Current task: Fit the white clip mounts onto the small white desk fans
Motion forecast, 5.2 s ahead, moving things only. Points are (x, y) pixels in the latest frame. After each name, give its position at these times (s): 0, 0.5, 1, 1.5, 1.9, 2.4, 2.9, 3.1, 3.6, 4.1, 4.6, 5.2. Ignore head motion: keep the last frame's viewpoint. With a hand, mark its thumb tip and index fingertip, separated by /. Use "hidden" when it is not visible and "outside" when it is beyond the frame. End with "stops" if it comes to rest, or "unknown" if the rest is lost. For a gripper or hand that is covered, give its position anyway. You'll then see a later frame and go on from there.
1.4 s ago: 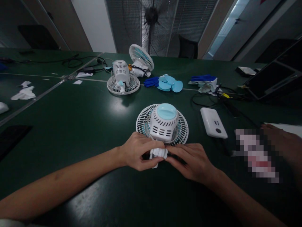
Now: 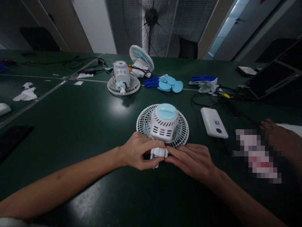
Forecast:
right hand: (168, 157)/(168, 150) (166, 152)/(170, 164) (168, 159)/(167, 154) (169, 159)/(165, 151) (168, 158)/(166, 157) (166, 151)/(170, 164) (169, 160)/(166, 150) (169, 158)/(167, 151) (167, 158)/(166, 156) (166, 154)/(170, 167) (167, 156)/(166, 157) (169, 159)/(167, 152)

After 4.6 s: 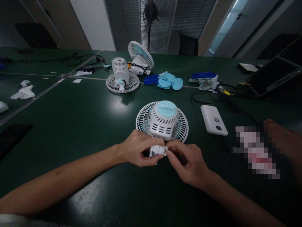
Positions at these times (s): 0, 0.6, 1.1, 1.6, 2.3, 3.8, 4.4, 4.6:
right hand: (166, 153)/(166, 155) (168, 156)/(166, 149) (167, 156)/(166, 153) (166, 150)/(168, 160) (169, 153)/(167, 154) (167, 156)/(166, 147) (168, 153)/(166, 152) (168, 152)/(167, 157)

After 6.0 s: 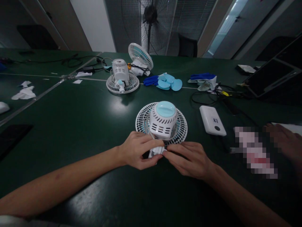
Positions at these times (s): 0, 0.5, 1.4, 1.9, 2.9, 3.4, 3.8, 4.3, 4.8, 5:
right hand: (171, 157)/(164, 154) (172, 154)/(166, 152) (165, 148)/(169, 160) (168, 156)/(166, 148) (168, 156)/(165, 148) (168, 155)/(165, 151) (166, 152)/(166, 153) (165, 150)/(166, 157) (167, 156)/(165, 148) (166, 153)/(165, 156)

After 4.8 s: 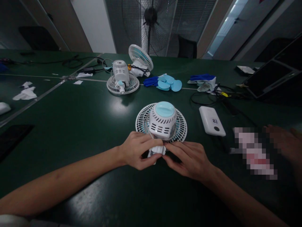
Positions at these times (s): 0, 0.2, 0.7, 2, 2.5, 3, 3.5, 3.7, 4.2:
right hand: (166, 156)/(165, 148) (165, 153)/(165, 156) (165, 157)/(165, 147) (167, 153)/(165, 154) (166, 154)/(163, 149) (166, 153)/(164, 152) (165, 154)/(164, 148) (166, 153)/(164, 152) (170, 155)/(166, 152)

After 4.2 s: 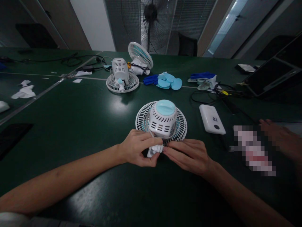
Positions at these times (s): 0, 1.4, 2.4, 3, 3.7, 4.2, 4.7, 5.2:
white desk fan with blue cap: (162, 120) (162, 120) (162, 120) (162, 120) (135, 133) (75, 89) (70, 85) (65, 81)
white clip mount: (155, 150) (156, 150) (156, 150) (156, 149) (109, 156) (68, 100) (65, 96) (62, 91)
left hand: (156, 153)/(162, 144) (156, 153)/(162, 144) (156, 153)/(162, 144) (156, 152)/(162, 143) (113, 155)/(119, 147) (77, 104)/(69, 96) unknown
right hand: (170, 153)/(166, 150) (167, 151)/(165, 149) (166, 153)/(164, 147) (166, 152)/(165, 146) (170, 146)/(170, 157) (166, 147)/(166, 156) (164, 149)/(165, 158) (164, 149)/(165, 158)

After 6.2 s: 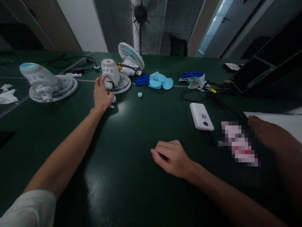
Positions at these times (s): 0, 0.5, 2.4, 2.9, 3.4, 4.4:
white desk fan without cap: (113, 76) (111, 80) (144, 138) (144, 138) (144, 138) (143, 121)
white clip mount: (113, 101) (113, 101) (113, 101) (113, 101) (116, 171) (135, 162)
small light blue screw knob: (140, 95) (140, 95) (136, 91) (150, 100) (169, 128) (139, 149)
left hand: (112, 92)/(107, 77) (117, 100)/(121, 92) unknown
right hand: (153, 152)/(157, 160) (153, 150)/(155, 157) (140, 98)/(137, 91) (149, 101)/(149, 98) (172, 129)/(171, 120) (145, 158)/(137, 148)

